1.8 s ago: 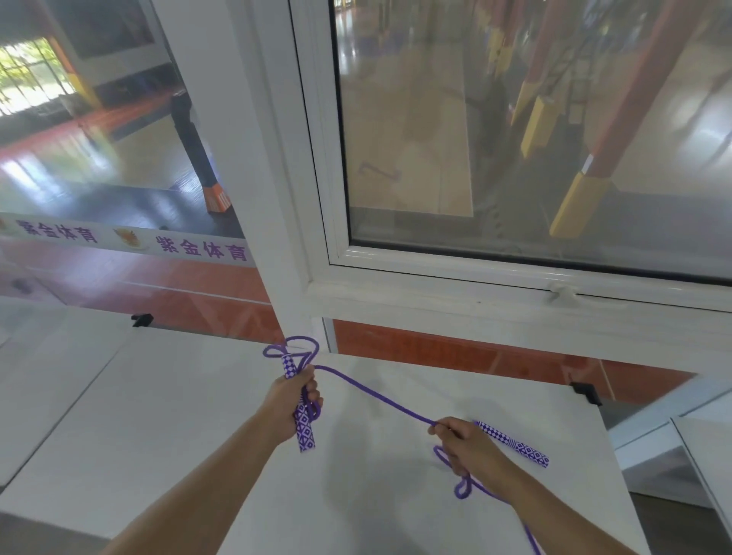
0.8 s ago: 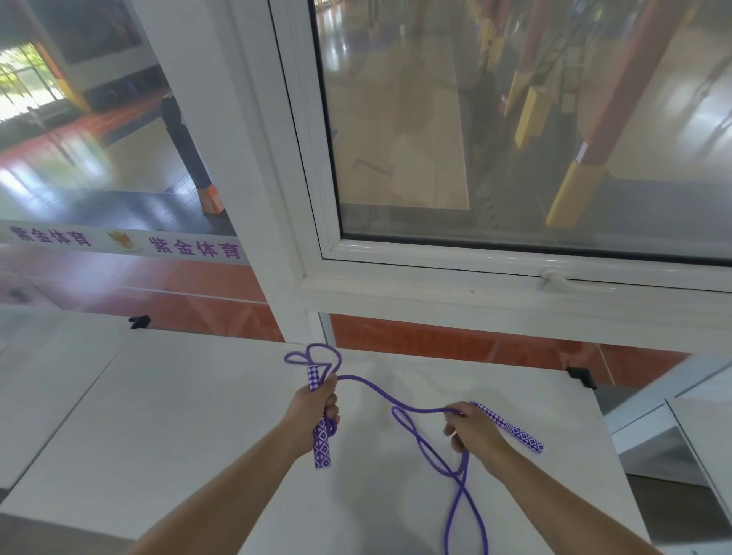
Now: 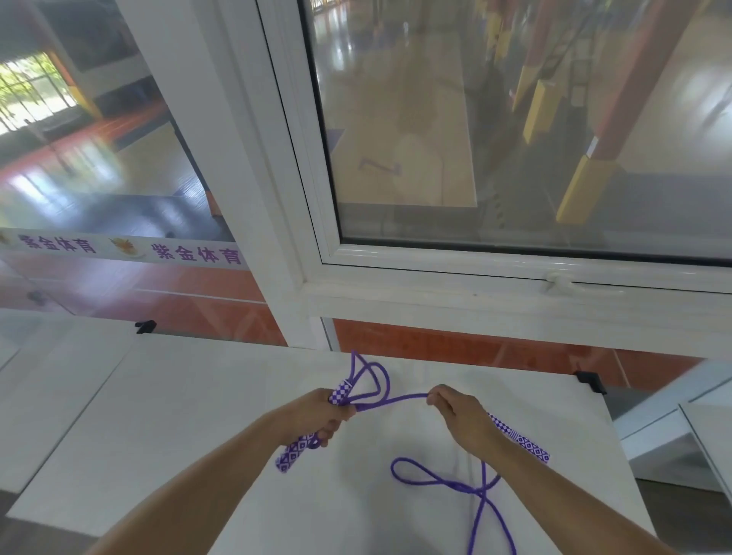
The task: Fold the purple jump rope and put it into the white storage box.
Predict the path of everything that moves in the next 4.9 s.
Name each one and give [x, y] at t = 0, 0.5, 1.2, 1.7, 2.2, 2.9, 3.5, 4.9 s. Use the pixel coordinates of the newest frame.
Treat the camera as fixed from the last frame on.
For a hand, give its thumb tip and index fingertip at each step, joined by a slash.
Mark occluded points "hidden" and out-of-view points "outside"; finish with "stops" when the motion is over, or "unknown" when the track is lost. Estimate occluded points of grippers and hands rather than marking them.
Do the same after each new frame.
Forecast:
purple jump rope: [389, 403] [394, 404] [387, 423] [375, 425] [379, 422] [368, 441] [394, 413] [368, 383]
left hand: [355, 412]/[344, 419] [375, 401]/[369, 415] [387, 418]/[391, 436] [377, 401]/[377, 414] [391, 404]/[391, 421] [356, 395]/[350, 405] [384, 406]/[378, 426] [332, 362]/[330, 371]
right hand: [435, 397]/[429, 406] [429, 382]/[436, 405] [401, 405]/[393, 418] [384, 423]/[384, 439] [391, 419]/[383, 434] [408, 436]/[410, 451] [421, 424]/[421, 428] [467, 431]/[460, 442]

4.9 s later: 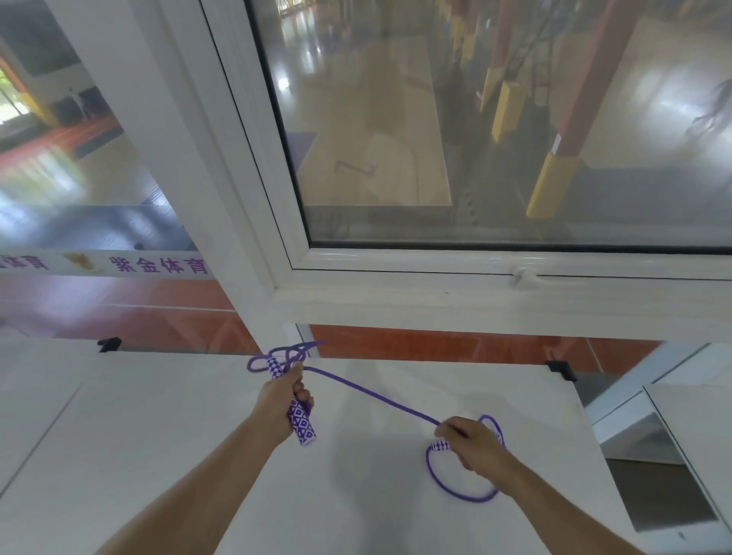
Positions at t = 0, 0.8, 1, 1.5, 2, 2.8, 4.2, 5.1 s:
purple jump rope: [343, 389] [378, 408] [375, 401] [351, 400] [379, 411] [353, 392] [317, 382] [395, 440]
left hand: [306, 369]/[303, 379] [389, 401]/[390, 415] [374, 382]/[377, 390] [362, 376]/[354, 381] [392, 419]/[388, 423] [362, 389]/[357, 406] [328, 368]/[324, 371] [378, 464]/[356, 451]
right hand: [444, 429]/[437, 442] [389, 410]/[386, 427] [394, 406]/[397, 424] [431, 401]/[425, 416] [390, 395]/[394, 411] [405, 409]/[399, 424] [413, 431]/[421, 448] [413, 403]/[406, 400]

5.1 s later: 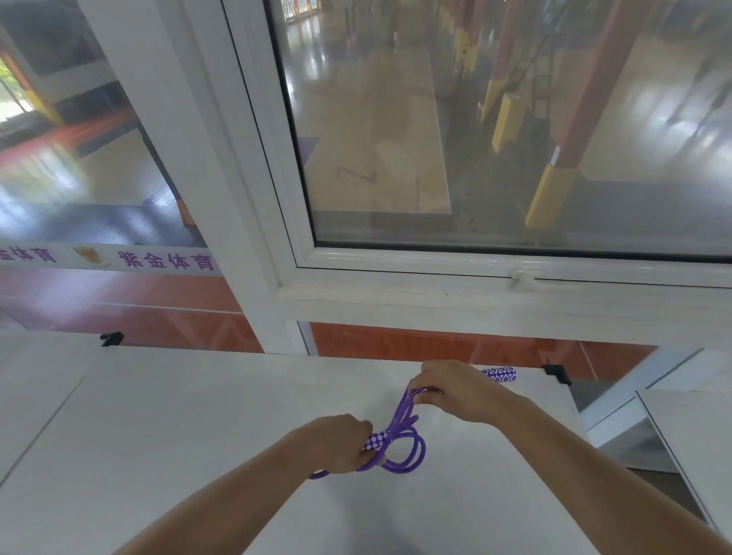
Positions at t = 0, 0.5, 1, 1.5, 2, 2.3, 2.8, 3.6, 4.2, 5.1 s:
purple jump rope: [395, 433] [416, 451] [383, 412] [391, 407] [369, 437] [327, 389] [361, 399] [343, 380] [379, 398] [406, 433]
left hand: [378, 455]/[356, 443] [390, 463]/[388, 443] [385, 404]/[383, 420] [367, 415]/[362, 407] [344, 451]/[338, 456] [335, 389]/[332, 395] [368, 400]/[359, 406] [340, 354]/[339, 368] [384, 394]/[373, 405] [390, 443]/[392, 427]
right hand: [413, 396]/[406, 394] [420, 418]/[416, 428] [409, 423]/[401, 435] [405, 436]/[403, 432] [440, 395]/[437, 403] [476, 417]/[475, 427] [401, 437]/[400, 428] [400, 401]/[397, 409] [451, 402]/[449, 403] [402, 379]/[402, 385]

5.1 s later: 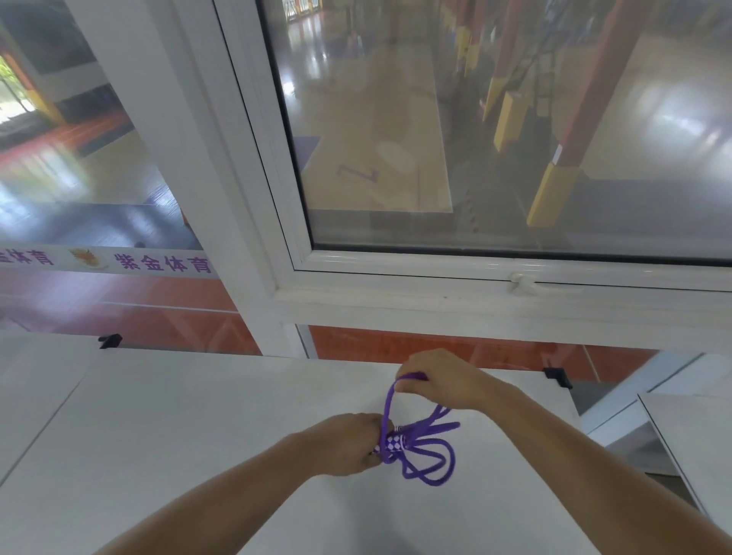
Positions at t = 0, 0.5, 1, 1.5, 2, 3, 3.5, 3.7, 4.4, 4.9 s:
purple jump rope: [403, 441] [361, 369] [401, 443] [374, 361] [403, 433] [363, 373] [396, 431] [414, 438] [411, 405] [405, 433]
left hand: [386, 451]/[389, 434] [360, 376]/[359, 380] [381, 436]/[385, 420] [372, 364]/[369, 371] [382, 420]/[381, 406] [360, 384]/[361, 383] [360, 433]/[357, 434] [387, 445]/[382, 439] [410, 415]/[407, 405] [397, 463]/[385, 461]
right hand: [399, 386]/[399, 392] [399, 403]/[393, 421] [401, 377]/[405, 385] [409, 383]/[404, 402] [401, 391]/[412, 397] [407, 411]/[392, 394] [378, 388]/[380, 397] [391, 364]/[390, 351] [422, 377]/[424, 377] [434, 377]/[434, 357]

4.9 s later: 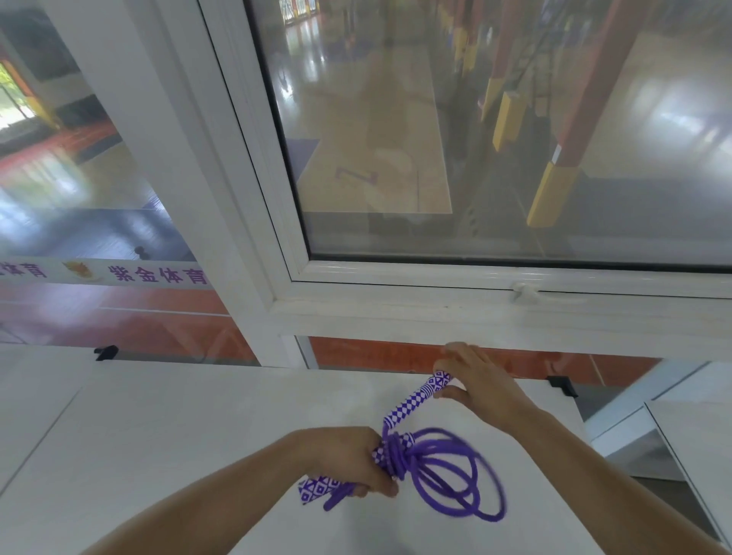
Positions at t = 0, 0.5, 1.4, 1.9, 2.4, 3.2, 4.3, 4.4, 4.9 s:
purple jump rope: [406, 454] [395, 438] [362, 420] [365, 416] [381, 424] [387, 428] [383, 439] [390, 431] [353, 429]
left hand: [398, 489]/[386, 485] [401, 465]/[397, 422] [366, 382]/[358, 399] [368, 382]/[375, 384] [383, 397]/[386, 391] [382, 397]/[380, 360] [388, 419]/[399, 394] [385, 419]/[393, 395] [338, 409]/[341, 410]
right hand: [435, 393]/[436, 372] [453, 364]/[445, 358] [389, 377]/[377, 348] [373, 395]/[360, 388] [384, 380]/[379, 386] [393, 378]/[386, 379] [398, 385]/[403, 379] [403, 379]/[410, 374] [393, 405]/[404, 398]

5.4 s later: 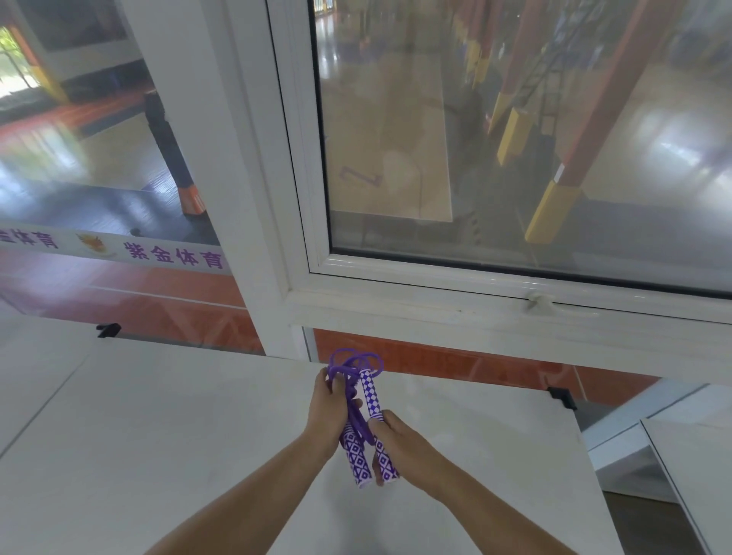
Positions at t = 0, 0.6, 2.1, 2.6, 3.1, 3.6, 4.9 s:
purple jump rope: [359, 412] [322, 425] [226, 472] [156, 490] [88, 504] [100, 494] [101, 502]
left hand: [338, 378]/[346, 373] [328, 428]/[321, 388] [243, 449]/[206, 442] [173, 469]/[136, 455] [108, 476]/[59, 471] [117, 464]/[68, 463] [115, 474]/[71, 478]
right hand: [368, 426]/[362, 431] [341, 407]/[343, 434] [258, 495]/[248, 511] [189, 521]/[181, 524] [109, 523]/[110, 520] [117, 505]/[117, 507] [113, 521]/[122, 513]

